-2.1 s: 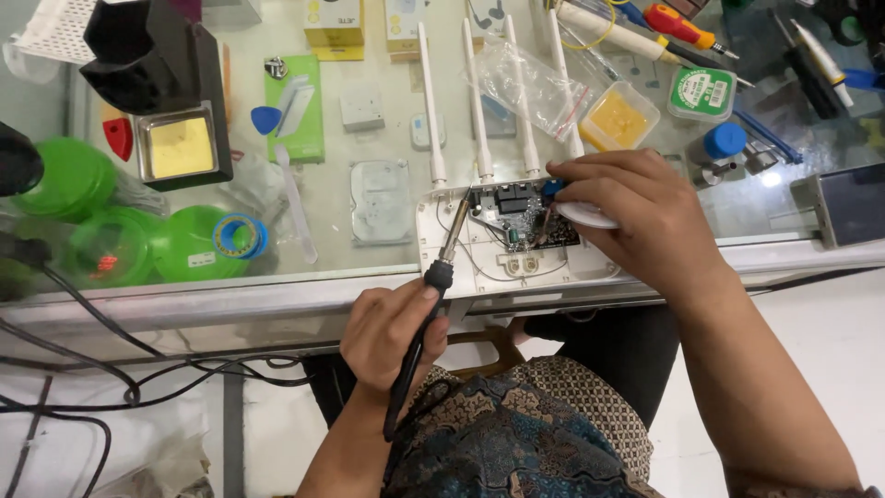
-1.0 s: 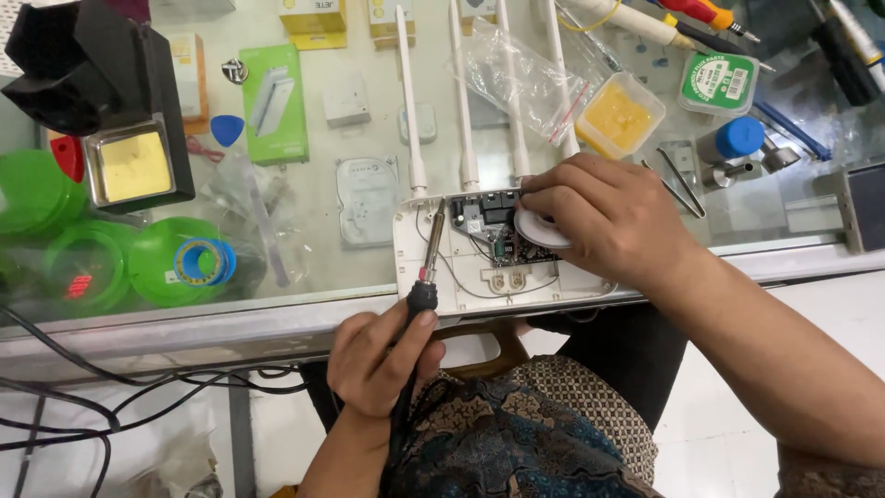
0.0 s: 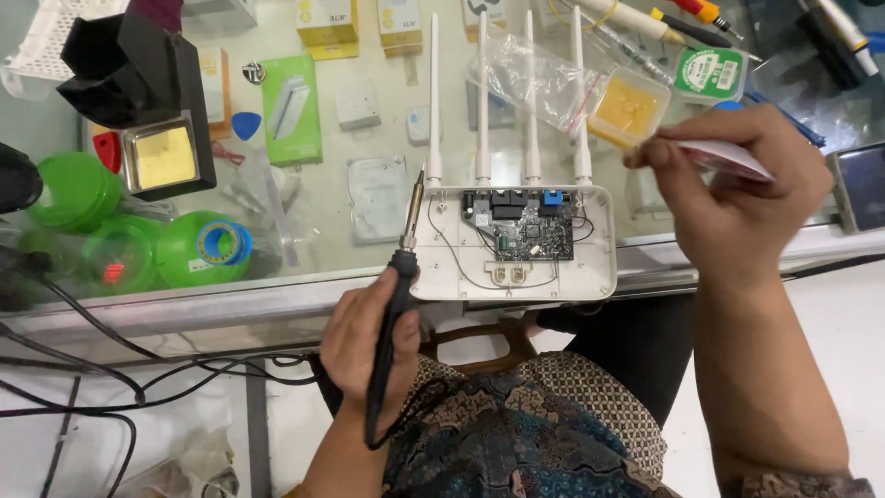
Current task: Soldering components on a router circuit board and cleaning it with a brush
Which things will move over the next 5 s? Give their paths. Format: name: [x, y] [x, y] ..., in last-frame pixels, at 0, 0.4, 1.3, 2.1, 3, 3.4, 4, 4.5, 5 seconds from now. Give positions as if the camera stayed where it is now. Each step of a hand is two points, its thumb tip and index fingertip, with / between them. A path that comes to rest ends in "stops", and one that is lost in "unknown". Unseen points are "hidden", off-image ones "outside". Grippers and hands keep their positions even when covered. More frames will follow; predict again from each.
black soldering iron: [400, 281] [387, 283] [408, 311] stops
pink and white desoldering wick spool: [719, 158] [621, 234] [646, 229] stops
left hand: [415, 318]/[389, 280] [394, 300]/[375, 279] [419, 308]/[432, 300] stops
right hand: [652, 133]/[672, 135] [579, 215]/[590, 210] [606, 198]/[616, 202] stops

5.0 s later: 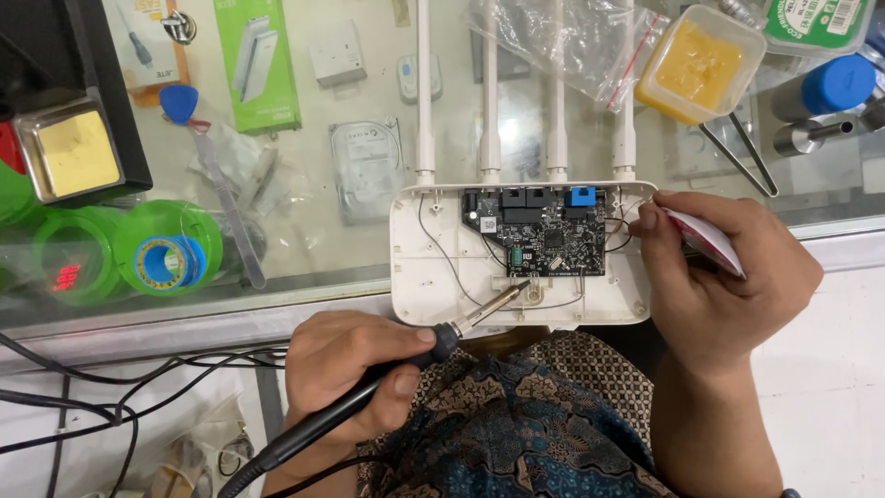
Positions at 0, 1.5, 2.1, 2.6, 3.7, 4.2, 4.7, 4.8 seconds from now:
black soldering iron: [401, 364] [409, 365] [412, 350] [414, 352] [408, 344] [374, 351] [355, 371] [354, 369]
pink and white desoldering wick spool: [704, 241] [687, 227] [654, 219] [683, 213] [658, 231] [712, 251] [595, 247] [589, 243]
left hand: [410, 368]/[429, 341] [416, 372]/[430, 335] [435, 361]/[438, 326] [438, 363]/[447, 330] [420, 352]/[427, 317] [378, 352]/[385, 316] [356, 371]/[373, 347] [356, 363]/[373, 344]
right hand: [653, 196]/[667, 201] [628, 209]/[642, 220] [598, 212]/[614, 214] [616, 205]/[639, 220] [600, 222]/[622, 228] [656, 233]/[670, 236] [554, 243]/[563, 231] [547, 234]/[560, 228]

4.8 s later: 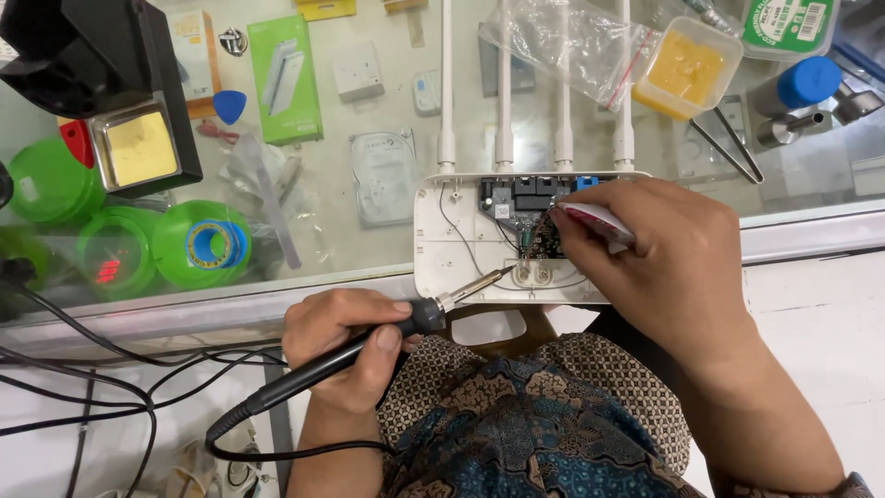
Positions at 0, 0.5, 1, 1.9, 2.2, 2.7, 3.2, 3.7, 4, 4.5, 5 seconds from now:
left hand: [390, 323]/[402, 313] [404, 314]/[414, 303] [413, 313]/[421, 301] [389, 324]/[405, 308] [403, 319]/[416, 306] [410, 319]/[422, 306] [404, 316]/[417, 301] [407, 317]/[419, 302] stops

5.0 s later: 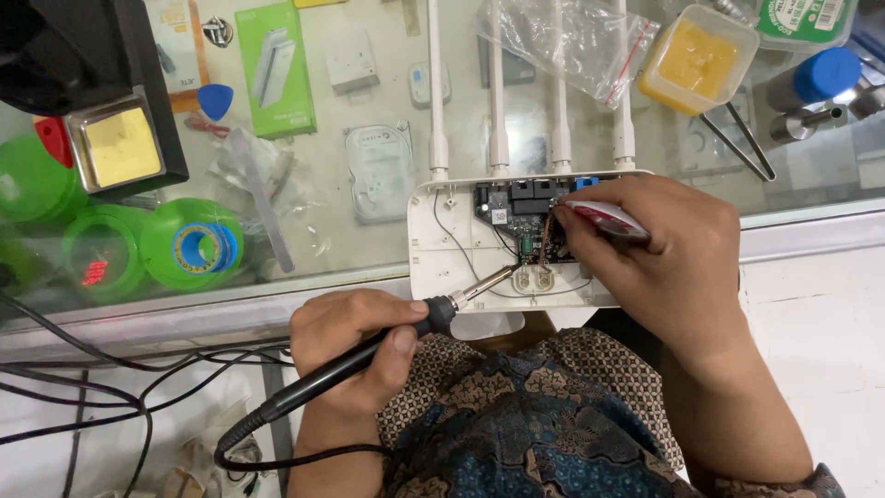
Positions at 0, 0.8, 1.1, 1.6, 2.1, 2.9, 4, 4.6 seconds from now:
black soldering iron: [394, 333] [381, 337] [353, 321] [357, 317] [381, 311] [467, 305] [477, 306] [476, 306]
pink and white desoldering wick spool: [607, 220] [657, 216] [789, 204] [748, 206] [717, 199] [690, 203] stops
left hand: [406, 327]/[420, 314] [387, 330]/[405, 312] [344, 320]/[347, 296] [353, 318]/[354, 297] [385, 309]/[385, 279] [490, 298]/[485, 282] [499, 304]/[494, 285] [496, 305]/[492, 283]
right hand: [559, 212]/[569, 206] [601, 212]/[607, 200] [712, 180]/[721, 186] [687, 189]/[699, 188] [665, 194]/[679, 210] [641, 192]/[659, 194] stops

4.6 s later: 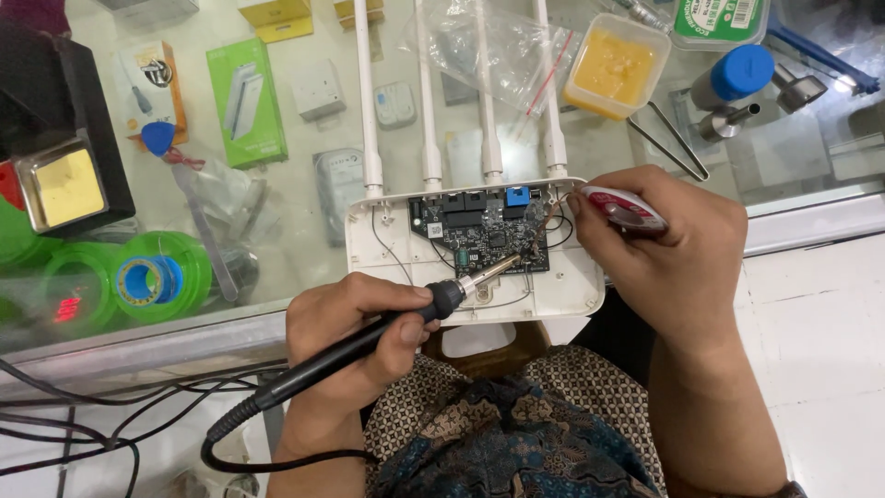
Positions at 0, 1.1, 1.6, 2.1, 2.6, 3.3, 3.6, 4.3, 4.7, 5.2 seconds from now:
pink and white desoldering wick spool: [624, 209] [634, 207] [631, 207] [625, 206] [626, 208] [668, 185] [664, 184] stops
right hand: [574, 197]/[588, 197] [584, 194]/[600, 197] [579, 193]/[595, 194] [576, 194]/[592, 197] [578, 194]/[594, 198] [616, 164]/[634, 181] [612, 165]/[630, 179] [612, 166]/[626, 180] stops

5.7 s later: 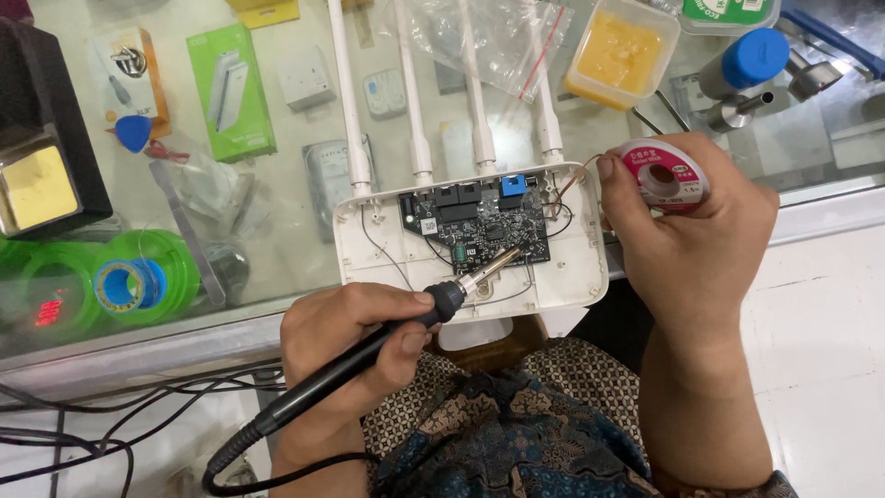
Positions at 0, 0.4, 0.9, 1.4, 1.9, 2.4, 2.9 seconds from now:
black soldering iron: [398, 324] [402, 325] [402, 325] [404, 324] [405, 325] [350, 316] [213, 315]
left hand: [416, 328]/[422, 307] [420, 331]/[425, 307] [420, 332]/[427, 308] [421, 330]/[427, 304] [424, 332]/[430, 306] [339, 322]/[349, 290] [180, 320]/[209, 296]

